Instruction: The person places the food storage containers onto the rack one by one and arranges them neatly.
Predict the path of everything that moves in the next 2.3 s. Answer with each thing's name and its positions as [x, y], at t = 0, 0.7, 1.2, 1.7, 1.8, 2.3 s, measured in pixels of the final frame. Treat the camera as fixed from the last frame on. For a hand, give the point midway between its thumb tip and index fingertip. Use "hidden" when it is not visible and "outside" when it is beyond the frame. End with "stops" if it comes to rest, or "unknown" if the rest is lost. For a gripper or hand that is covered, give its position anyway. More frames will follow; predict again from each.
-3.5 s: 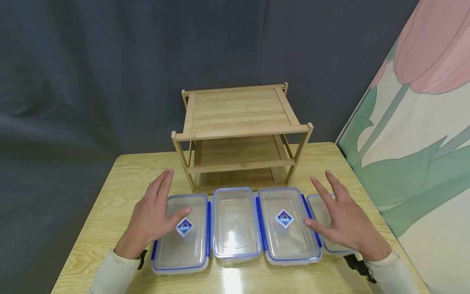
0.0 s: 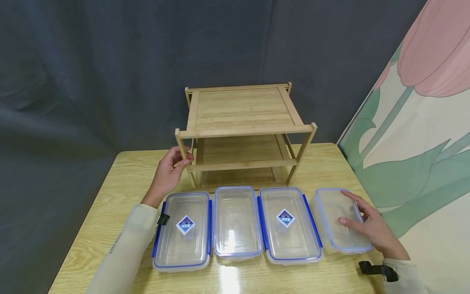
small clear container with light blue rim: [342, 220] [345, 211] [345, 201] [345, 194] [344, 192] [339, 180]
right hand: [347, 205] [352, 195] [353, 183] [356, 175] [356, 173] [353, 159]

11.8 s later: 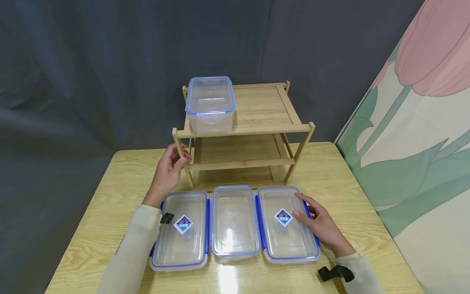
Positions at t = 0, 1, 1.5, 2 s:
large clear container with blue clips and label: [287, 224] [294, 220] [299, 215] [301, 210]
right hand: [301, 202] [307, 198] [312, 191] [317, 185]

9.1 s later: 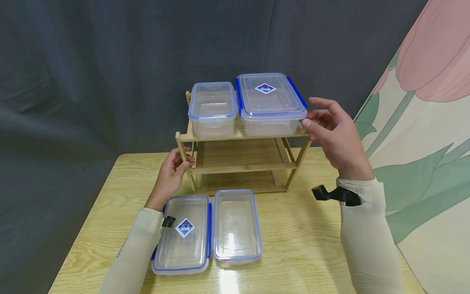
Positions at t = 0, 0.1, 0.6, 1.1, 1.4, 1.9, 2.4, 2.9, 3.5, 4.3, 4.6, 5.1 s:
right hand: [311, 111] [312, 115] [305, 140] [290, 168] [282, 184] [274, 202] [270, 221] [267, 236] [261, 240] [262, 241] [264, 241] [269, 236]

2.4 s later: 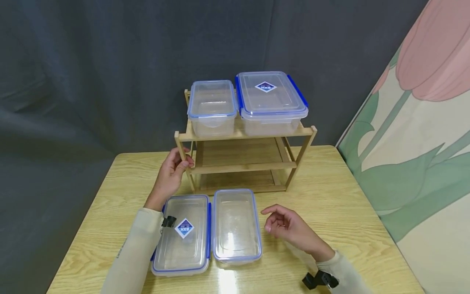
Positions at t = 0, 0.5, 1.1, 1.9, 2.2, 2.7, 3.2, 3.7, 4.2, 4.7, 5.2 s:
shallow clear container with light blue rim: [237, 226] [237, 226] [237, 226] [239, 227] [240, 226] [241, 223] [239, 219] [236, 213] [233, 197] [229, 185] [227, 177]
right hand: [270, 221] [267, 236] [261, 240] [262, 241] [265, 241] [269, 236] [271, 233] [269, 227] [265, 213] [260, 199] [257, 189]

